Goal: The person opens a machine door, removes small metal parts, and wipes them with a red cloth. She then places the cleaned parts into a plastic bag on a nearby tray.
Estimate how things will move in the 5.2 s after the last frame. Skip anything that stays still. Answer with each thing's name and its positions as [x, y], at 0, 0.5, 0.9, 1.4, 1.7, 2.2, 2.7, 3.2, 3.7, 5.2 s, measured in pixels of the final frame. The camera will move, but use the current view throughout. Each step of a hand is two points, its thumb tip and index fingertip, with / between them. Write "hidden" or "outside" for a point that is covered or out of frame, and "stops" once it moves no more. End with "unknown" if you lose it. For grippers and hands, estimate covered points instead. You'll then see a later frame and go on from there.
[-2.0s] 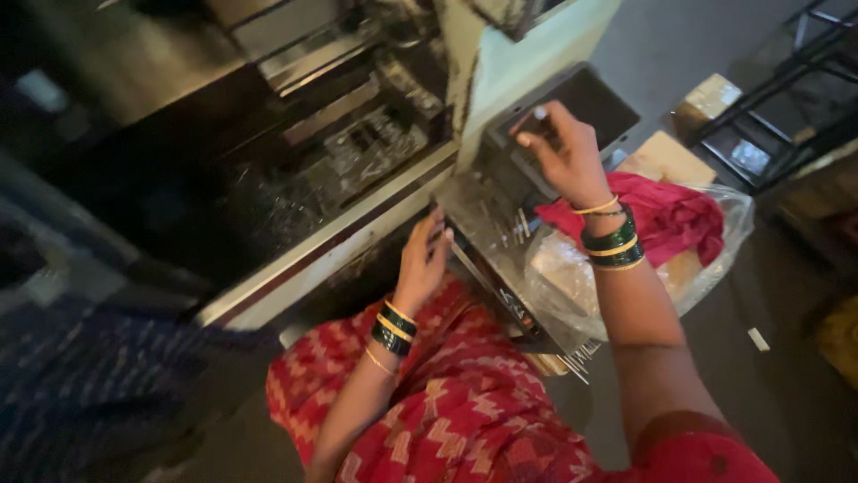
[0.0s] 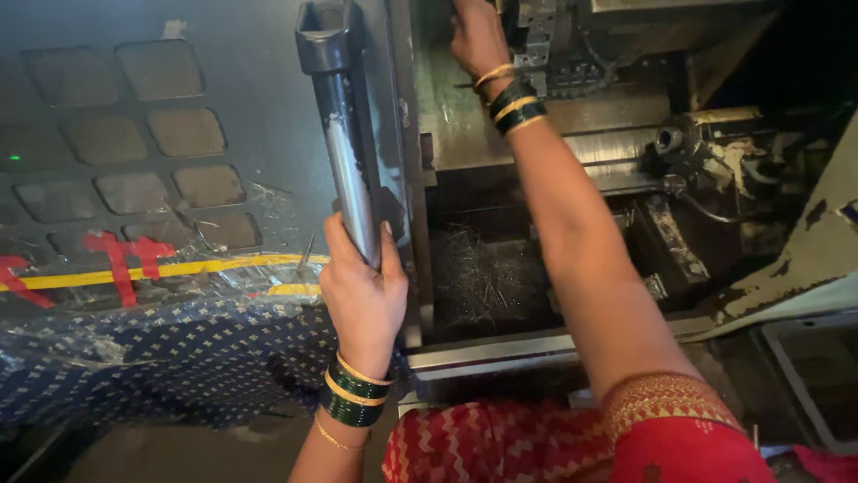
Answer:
grey sliding machine door with handle: [188, 241] [181, 229] [179, 231] [197, 243] [194, 242] [196, 240] [198, 241] [193, 240] [200, 241] [207, 241]
long steel rod: hidden hidden hidden [471, 151] [454, 185] [456, 169] [451, 166] [470, 170] stops
left hand: [382, 226]/[358, 214] [383, 225]/[359, 211] [383, 227]/[359, 212] [375, 219]/[352, 210] [363, 221]/[342, 219] [359, 229]/[339, 238] stops

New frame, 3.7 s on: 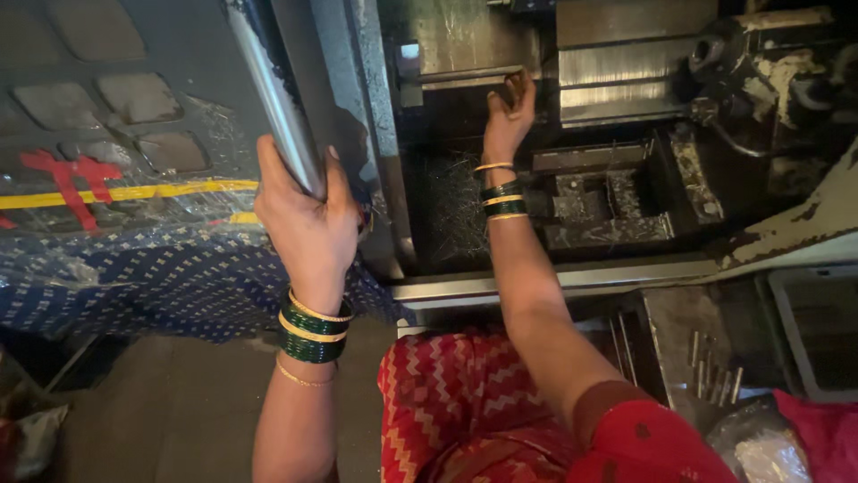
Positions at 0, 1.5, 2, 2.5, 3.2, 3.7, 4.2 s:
grey sliding machine door with handle: [141, 158] [151, 158] [156, 162] [149, 158] [191, 134] [240, 117] [426, 117]
left hand: [326, 148]/[304, 153] [330, 147]/[306, 161] [327, 152]/[299, 156] [325, 135]/[296, 120] [313, 93]/[296, 87] [381, 89]/[369, 85] [628, 101]/[609, 96]
right hand: [487, 88]/[523, 53] [492, 101]/[527, 50] [512, 45]/[521, 44] [497, 98]/[546, 82] [753, 230]/[771, 204] [726, 240]/[747, 217] [781, 258]/[802, 239]

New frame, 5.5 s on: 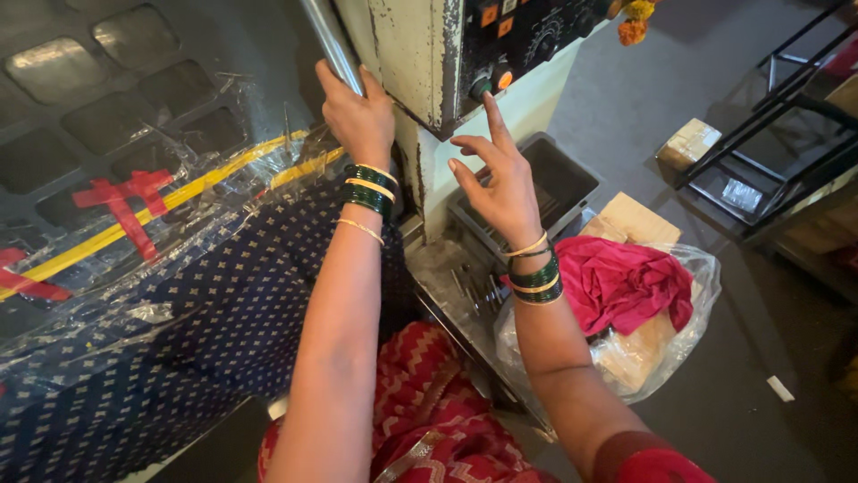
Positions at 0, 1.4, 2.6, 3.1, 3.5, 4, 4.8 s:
grey sliding machine door with handle: [181, 164] [187, 164] [194, 171] [299, 185] stops
large red cloth: [623, 282] [623, 282] [623, 282] [623, 282] [623, 282] [607, 280] [412, 363]
left hand: [363, 66]/[337, 61] [369, 70]/[340, 62] [382, 84]/[328, 63] [445, 298]/[429, 267] [456, 346]/[453, 326] [466, 370]/[470, 357] [384, 362]/[443, 346]
right hand: [455, 165]/[455, 142] [467, 159]/[469, 138] [472, 217]/[469, 188] [503, 304]/[503, 282] [499, 324]/[504, 310] [601, 271]/[614, 265] [421, 370]/[418, 325]

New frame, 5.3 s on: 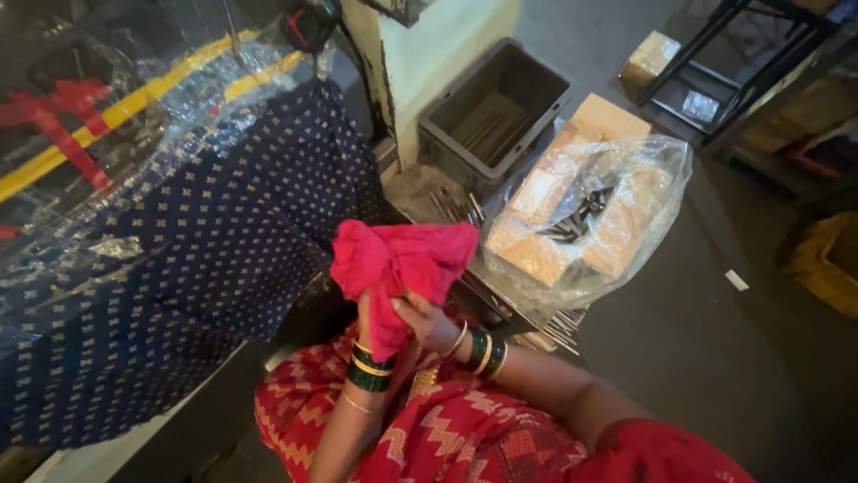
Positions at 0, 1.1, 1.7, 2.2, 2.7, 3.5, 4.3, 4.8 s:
large red cloth: [399, 271] [361, 259] [374, 264] [383, 264] [381, 272] [418, 258] [354, 358] [477, 186]
left hand: [383, 274]/[394, 254] [370, 278]/[385, 246] [388, 274]/[402, 251] [381, 280]/[404, 271] [381, 297]/[397, 285] [356, 284]/[364, 267] [409, 266]/[405, 215] [354, 247]/[363, 227]
right hand: [394, 309]/[387, 288] [370, 296]/[369, 250] [385, 265]/[382, 254] [414, 266]/[407, 242] [435, 235]/[425, 228] [494, 140]/[509, 139] [403, 226]/[410, 204] [591, 32]/[618, 31]

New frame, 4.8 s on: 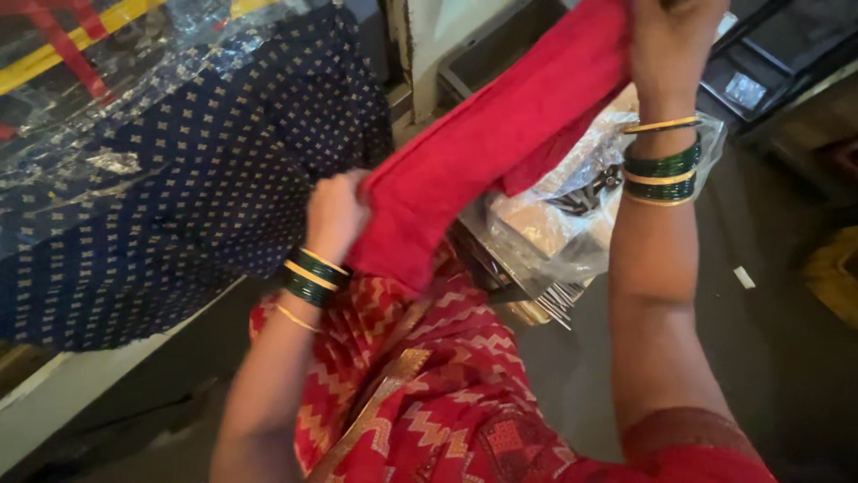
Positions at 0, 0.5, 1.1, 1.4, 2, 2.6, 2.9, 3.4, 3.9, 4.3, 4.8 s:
large red cloth: [493, 134] [534, 55] [507, 233] [510, 242] [501, 235] [520, 212] [521, 212] [525, 208] [532, 209] [523, 223] [577, 233]
left hand: [360, 192]/[371, 173] [346, 21]/outside [375, 299]/[406, 287] [396, 308]/[421, 296] [389, 296]/[398, 282] [446, 221]/[449, 239] [439, 214]/[456, 227] [476, 243]/[476, 222] [480, 229]/[483, 240] [424, 185]/[428, 207] [320, 151]/[331, 166]
right hand: outside outside [681, 296]/[677, 294] [607, 239]/[622, 228] [582, 188]/[587, 169] [496, 249]/[494, 243] [520, 241]/[518, 238] [507, 234]/[508, 235] [486, 235]/[493, 237] [454, 266]/[460, 267] [696, 213]/[692, 231]

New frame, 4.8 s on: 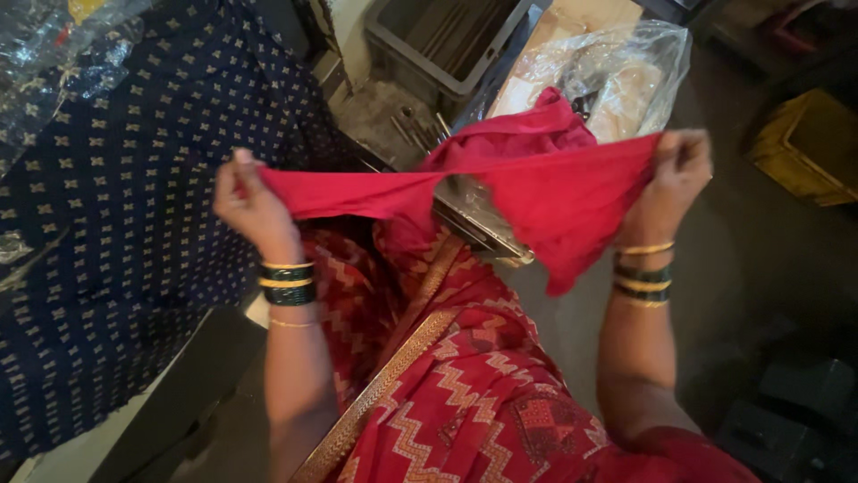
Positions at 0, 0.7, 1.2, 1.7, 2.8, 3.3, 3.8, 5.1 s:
large red cloth: [550, 181] [581, 156] [560, 167] [578, 155] hidden [562, 109] [560, 143] [546, 6]
small red cloth strip: [349, 199] [305, 257] [371, 260] [469, 276] [405, 267] [395, 287] [374, 288] [393, 281]
left hand: [241, 151]/[261, 164] [160, 254]/[167, 259] [452, 239]/[439, 216] [478, 247]/[469, 254] [420, 272]/[418, 259] [384, 264]/[394, 262] [355, 261]/[362, 260] [378, 258]/[388, 256]
right hand: [666, 132]/[664, 152] [719, 47]/[712, 57] [508, 221]/[489, 179] [573, 82]/[590, 109] unknown

